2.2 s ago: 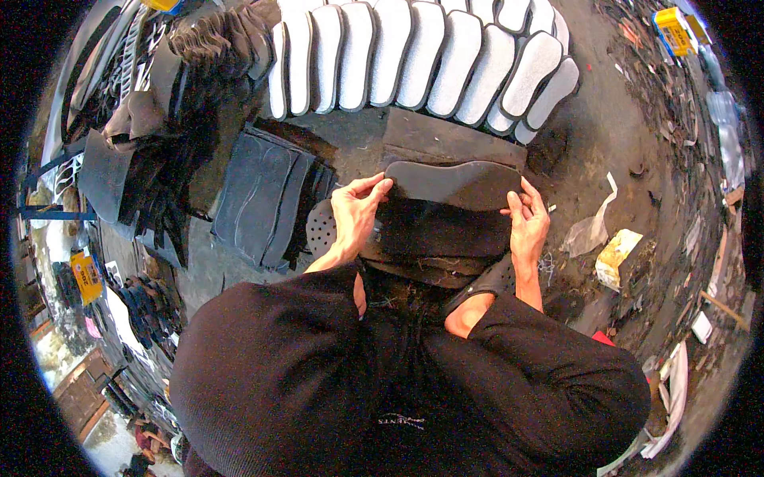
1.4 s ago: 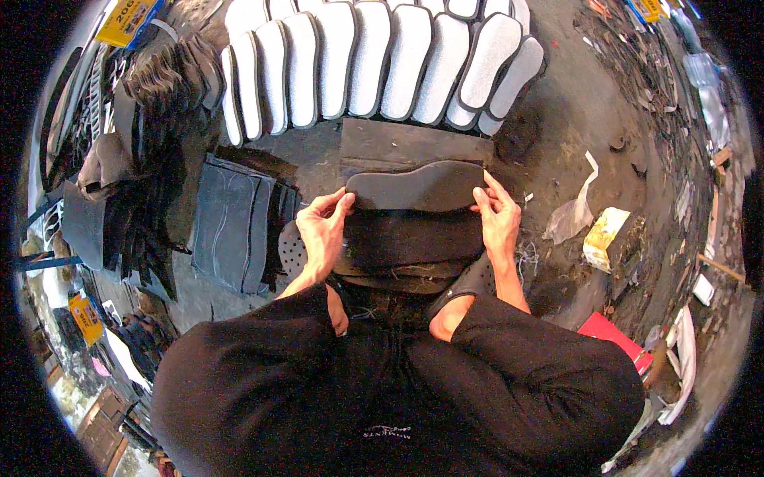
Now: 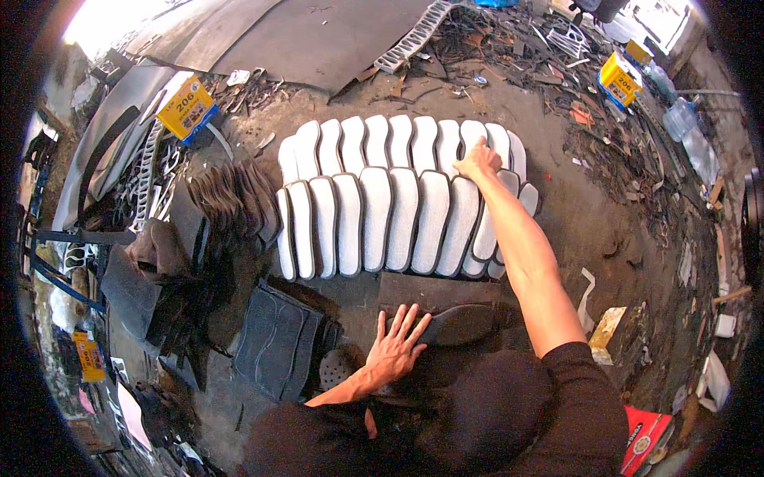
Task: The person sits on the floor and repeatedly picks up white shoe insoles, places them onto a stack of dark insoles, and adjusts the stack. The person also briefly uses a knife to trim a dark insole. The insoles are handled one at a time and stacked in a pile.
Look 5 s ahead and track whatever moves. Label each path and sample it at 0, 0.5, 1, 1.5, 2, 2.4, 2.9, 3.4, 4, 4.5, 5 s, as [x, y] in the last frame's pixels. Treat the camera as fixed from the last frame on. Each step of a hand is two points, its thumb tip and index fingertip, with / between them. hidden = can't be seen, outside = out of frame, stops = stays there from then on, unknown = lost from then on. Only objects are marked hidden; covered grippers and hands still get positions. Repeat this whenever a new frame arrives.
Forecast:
black rubber sheet: [444, 358] [444, 358] [444, 358] [452, 359] [464, 326] [454, 349] [459, 345] [447, 334] [469, 325] [443, 336] [435, 330]
white insole with dark underside: [474, 138] [502, 60] [549, 281] [564, 294] [577, 322] [538, 338] [553, 344] stops
right hand: [457, 159]/[488, 136] [501, 67]/[516, 60] [611, 273]/[589, 287] [599, 338]/[590, 330] [581, 368]/[584, 356] [546, 373]/[554, 363] [496, 372]/[482, 361] [484, 371]/[478, 366] [508, 428]/[531, 420] [577, 428]/[585, 420] unknown

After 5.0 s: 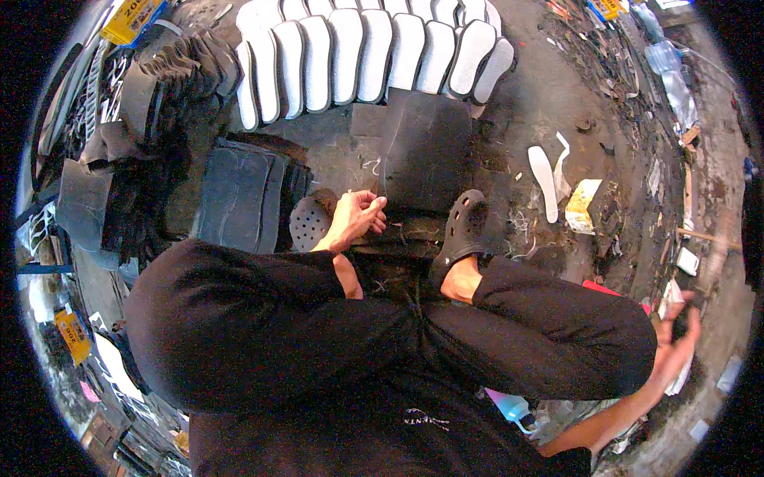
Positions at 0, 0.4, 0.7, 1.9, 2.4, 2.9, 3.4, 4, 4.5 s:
black rubber sheet: [426, 150] [431, 151] [435, 155] [434, 151] [435, 150] [436, 148] [434, 143] [435, 138] [434, 132]
long-bladed knife: [692, 292] [621, 244] [414, 206] [396, 211] [394, 185] [398, 168] [403, 154] [406, 133] [407, 116]
thin black rubber strip: hidden hidden hidden hidden hidden hidden [389, 164] [396, 139] [392, 118]
left hand: [385, 198]/[381, 208] [390, 198]/[385, 208] [389, 206]/[378, 216] [391, 208]/[385, 217] [386, 195]/[383, 206] [386, 181]/[381, 192] [383, 177]/[383, 180] [380, 159]/[380, 166] [375, 138]/[372, 153]
right hand: [689, 308]/[684, 302] [592, 263]/[592, 241] [405, 238]/[414, 234] [392, 253]/[401, 240] [374, 226]/[383, 226] [363, 221]/[371, 212] [379, 192]/[384, 196] [382, 170]/[392, 173] [388, 150]/[397, 155]

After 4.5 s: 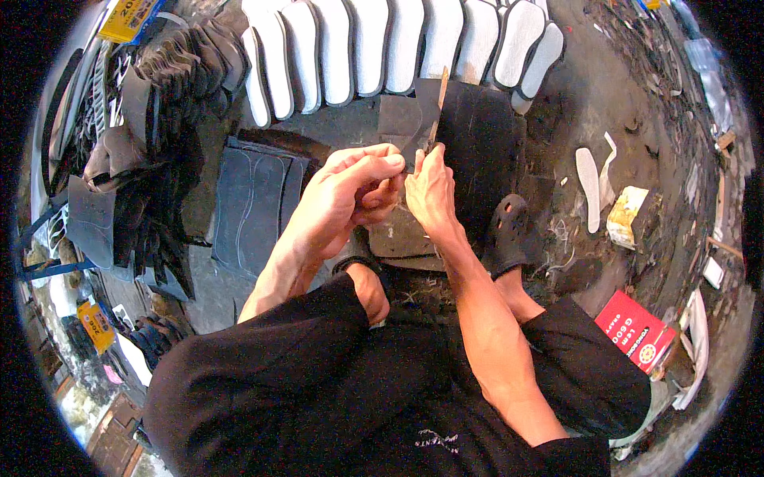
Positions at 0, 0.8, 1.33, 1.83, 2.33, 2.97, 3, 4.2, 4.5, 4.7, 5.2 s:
white insole with dark underside: hidden hidden hidden hidden [485, 188] [449, 212] stops
black rubber sheet: [472, 145] [506, 160] [506, 160] [511, 176] [522, 167] [457, 182] [457, 182] [457, 182] [457, 182] [457, 182] [459, 194]
white insole with dark underside: [589, 187] [589, 187] [589, 187] [589, 187] [581, 181] [587, 219] [564, 212] [454, 167] [453, 165] [452, 165] [462, 168]
long-bladed knife: [438, 110] [368, 124] hidden hidden hidden hidden hidden hidden hidden hidden hidden
left hand: [397, 154]/[393, 174] [406, 265]/[386, 273] [475, 131]/[468, 81] [486, 118]/[476, 97] [406, 169]/[449, 168] [413, 197]/[416, 179] [427, 197]/[426, 180] [388, 172]/[378, 164] [387, 171]/[378, 164] [387, 168]/[376, 170] [406, 177]/[390, 157]
right hand: [416, 151]/[427, 155] [393, 185]/[391, 170] unknown

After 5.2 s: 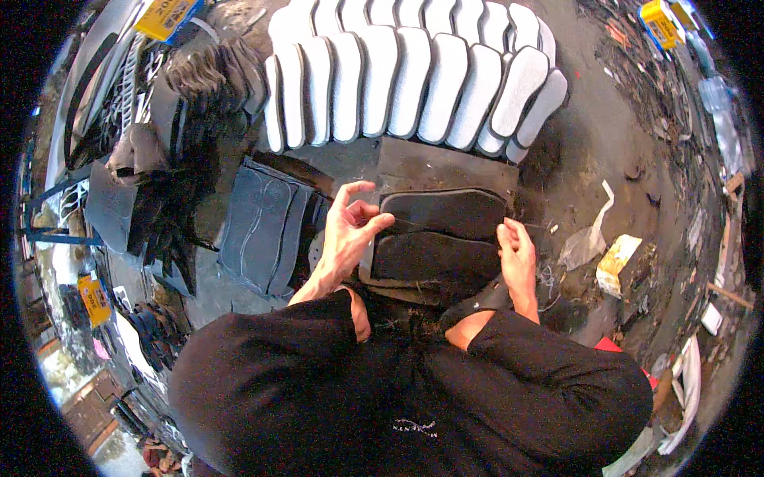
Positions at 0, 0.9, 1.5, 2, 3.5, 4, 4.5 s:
black rubber sheet: [438, 236] [368, 192] [267, 224] hidden hidden hidden hidden
black rubber sheet: [264, 227] [264, 227] [265, 226] [267, 226] [445, 213] stops
white insole with dark underside: [518, 92] [518, 92] [518, 92] [518, 92] [518, 92] [522, 85] [583, 173]
left hand: [392, 217]/[380, 197] [343, 237]/[348, 228] [250, 188]/[234, 181] [247, 224]/[229, 217] [335, 257]/[328, 226] [338, 251]/[336, 236] [334, 254]/[331, 240]
right hand: [501, 226]/[505, 220] [519, 203]/[497, 201] [511, 221]/[498, 219] [492, 228]/[480, 226] [505, 56]/[548, 46] [536, 63]/[552, 42] [609, 131]/[619, 132]

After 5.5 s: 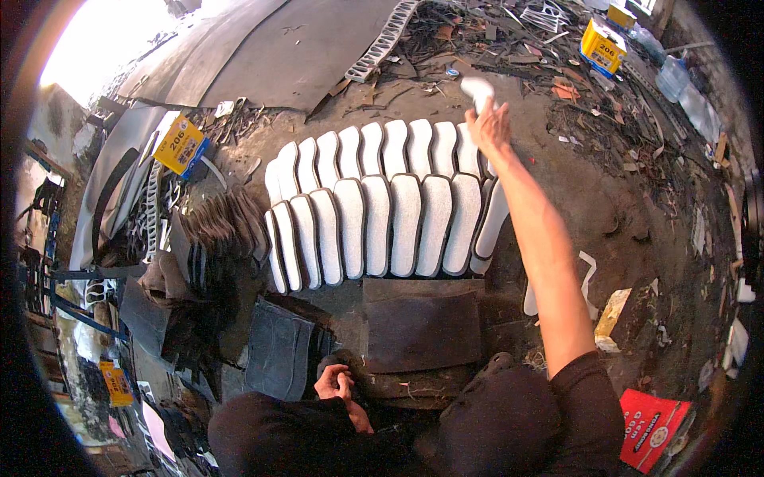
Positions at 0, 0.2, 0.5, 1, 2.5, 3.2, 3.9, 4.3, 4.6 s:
black rubber sheet: [423, 333] [423, 333] [423, 333] [420, 328] [404, 340] stops
white insole with dark underside: [531, 296] [531, 296] [531, 296] [531, 296] [531, 296] [531, 296] [531, 296] [532, 275] [546, 284]
white insole with dark underside: [479, 95] [500, 61] [545, 283] [553, 354] [407, 359] [405, 362] [404, 362] [408, 369] [408, 369]
left hand: [340, 372]/[344, 367] [344, 377]/[339, 368] [382, 385]/[377, 357] [371, 341]/[371, 335] [369, 352]/[365, 347] [368, 353]/[362, 347] [372, 351]/[363, 347] [385, 369]/[384, 337] [396, 340]/[394, 307]
right hand: [468, 111]/[491, 96] [490, 91]/[506, 86] [499, 288]/[514, 257] [518, 344]/[537, 310] [472, 343]/[478, 324] [470, 343]/[474, 324] [450, 334]/[455, 335] [522, 289]/[544, 268] [556, 295]/[554, 283]

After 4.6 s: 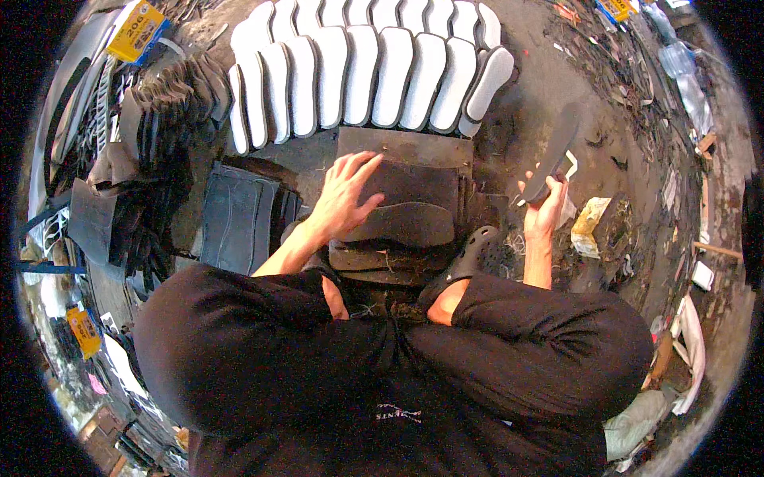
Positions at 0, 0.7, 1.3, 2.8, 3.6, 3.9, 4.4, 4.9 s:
black rubber sheet: [406, 193] [405, 212] [399, 204] [399, 204] [407, 196] [158, 165] [221, 231] hidden
white insole with dark underside: [550, 155] [562, 154] [395, 187] [398, 184] [401, 165] hidden hidden hidden
white insole with dark underside: [403, 223] [411, 203] [400, 226] [400, 226] [430, 222] hidden hidden hidden
left hand: [379, 198]/[382, 156] [374, 220]/[390, 211] [340, 194]/[326, 182] [381, 210]/[379, 171] [332, 205]/[330, 189] [192, 171]/[172, 155] [189, 173]/[185, 166] [235, 228]/[211, 226]
right hand: [552, 176]/[549, 166] [589, 214]/[581, 200] [452, 193]/[458, 183] [416, 192]/[425, 193] [472, 179]/[472, 168] [471, 169]/[467, 162] [473, 194]/[467, 190] [476, 192]/[467, 194]

